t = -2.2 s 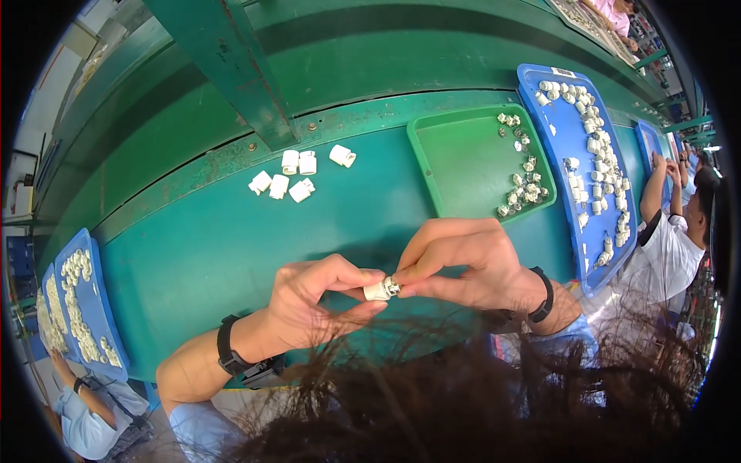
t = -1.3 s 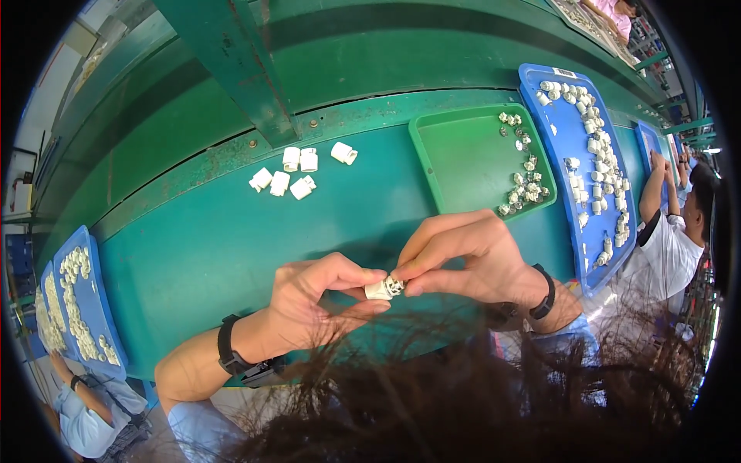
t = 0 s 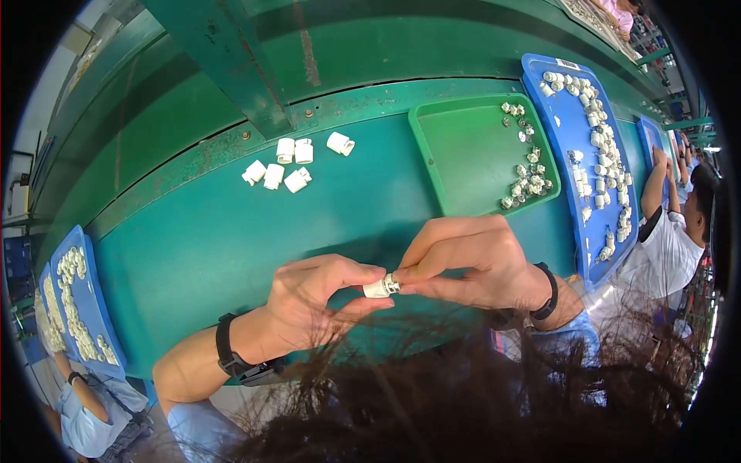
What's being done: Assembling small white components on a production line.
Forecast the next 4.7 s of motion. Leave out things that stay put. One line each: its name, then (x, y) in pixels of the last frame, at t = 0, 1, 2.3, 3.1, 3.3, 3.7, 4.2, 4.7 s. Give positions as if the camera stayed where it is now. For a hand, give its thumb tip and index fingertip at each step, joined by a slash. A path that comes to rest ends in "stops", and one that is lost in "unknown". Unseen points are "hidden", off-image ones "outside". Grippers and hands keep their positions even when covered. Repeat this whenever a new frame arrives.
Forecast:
white cylindrical socket housing: (375, 288) (373, 288) (377, 307) (380, 303) (380, 299) (377, 297) (376, 293) (377, 290)
left hand: (386, 311)/(375, 275) (378, 300)/(379, 277) (377, 324)/(371, 293) (383, 306)/(381, 289) (382, 301)/(378, 288) (383, 298)/(377, 287) (382, 299)/(373, 283) (381, 288)/(372, 280)
right hand: (409, 291)/(410, 281) (404, 293)/(402, 282) (402, 300)/(398, 286) (406, 301)/(391, 280) (406, 294)/(394, 277) (402, 294)/(395, 276) (403, 289)/(396, 271) (404, 284)/(392, 270)

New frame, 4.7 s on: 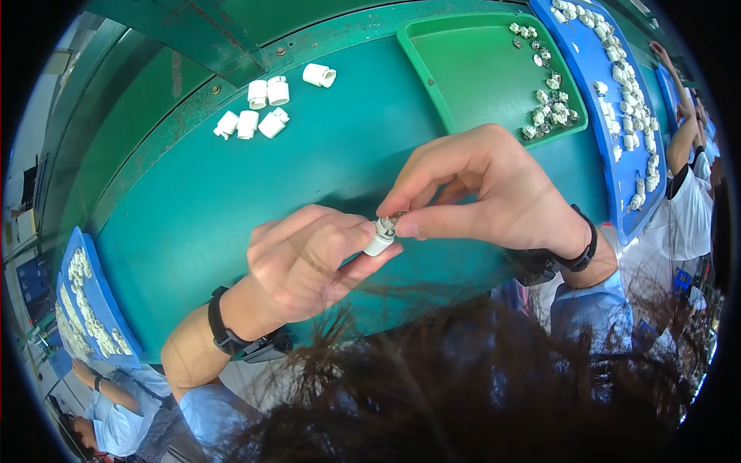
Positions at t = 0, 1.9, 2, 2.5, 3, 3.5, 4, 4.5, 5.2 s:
white cylindrical socket housing: (377, 242) (361, 241) (360, 241) (362, 245) (370, 252) (370, 254) (369, 258) (372, 264) (363, 257)
small metal and ceramic insert: (387, 225) (374, 222) (374, 222) (377, 228) (383, 237) (384, 238) (390, 243) (391, 251) (383, 246)
left hand: (384, 240)/(369, 229) (376, 242)/(355, 224) (373, 244)/(350, 225) (377, 249)/(350, 231) (379, 256)/(363, 238) (377, 256)/(365, 239) (375, 264)/(360, 246) (373, 273)/(361, 261) (376, 265)/(359, 229)
right hand: (410, 232)/(394, 216) (383, 231)/(393, 224) (383, 228)/(389, 221) (393, 232)/(388, 217) (404, 240)/(395, 225) (403, 239)/(397, 227) (403, 246)/(397, 233) (402, 257)/(397, 240) (400, 250)/(399, 235)

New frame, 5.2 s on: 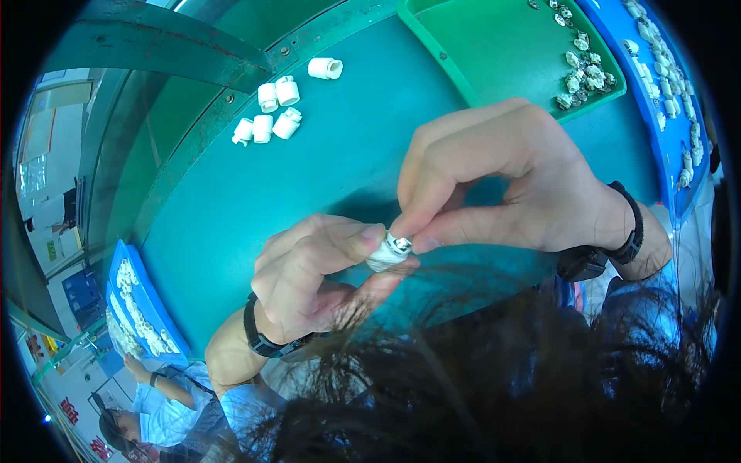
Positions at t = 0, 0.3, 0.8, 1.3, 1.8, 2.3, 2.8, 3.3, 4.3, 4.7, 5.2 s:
white cylindrical socket housing: (386, 256) (388, 260) (390, 262) (390, 265) (397, 273) (389, 267) (391, 269) (393, 262) (392, 268) (394, 271) (388, 266)
small metal and ceramic insert: (401, 244) (403, 249) (405, 250) (404, 255) (409, 262) (402, 252) (403, 258) (400, 248) (404, 257) (407, 263) (401, 256)
left hand: (404, 262)/(376, 227) (408, 268)/(376, 240) (409, 277)/(383, 242) (401, 278)/(374, 253) (411, 274)/(387, 259) (410, 274)/(382, 244) (397, 275)/(375, 248) (400, 266)/(382, 240) (399, 275)/(376, 258) (400, 278)/(378, 259) (396, 274)/(365, 250)
right hand: (422, 248)/(417, 231) (423, 252)/(431, 241) (424, 257)/(442, 244) (425, 256)/(418, 239) (426, 262)/(417, 244) (420, 265)/(411, 242) (426, 260)/(411, 242) (416, 257)/(410, 236) (429, 262)/(417, 243) (426, 266)/(416, 251) (430, 260)/(413, 245)

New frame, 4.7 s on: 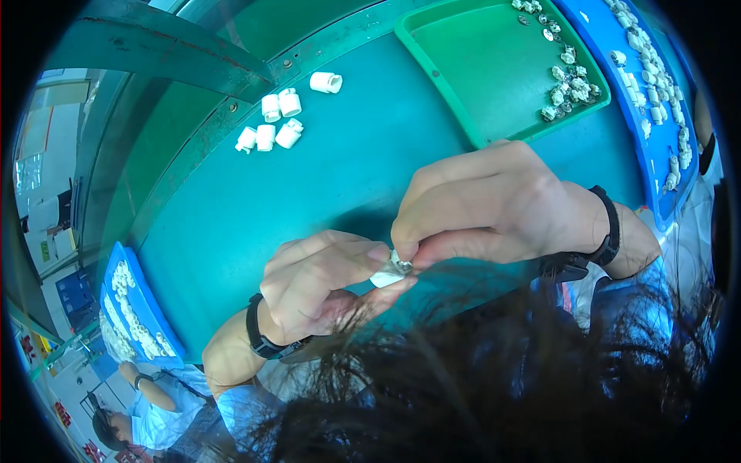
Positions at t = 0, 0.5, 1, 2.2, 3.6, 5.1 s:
white cylindrical socket housing: (388, 273) (383, 269) (381, 274) (397, 285) (402, 282) (377, 280)
small metal and ceramic insert: (402, 263) (396, 257) (396, 258) (409, 274) (412, 272) (383, 269)
left hand: (394, 280)/(373, 262) (390, 276)/(361, 254) (399, 278)/(366, 255) (414, 283)/(399, 270) (405, 285)/(398, 266) (390, 290)/(364, 271)
right hand: (418, 266)/(410, 252) (422, 260)/(407, 247) (415, 255)/(404, 244) (423, 276)/(446, 260) (408, 272)/(426, 258) (410, 258)/(408, 227)

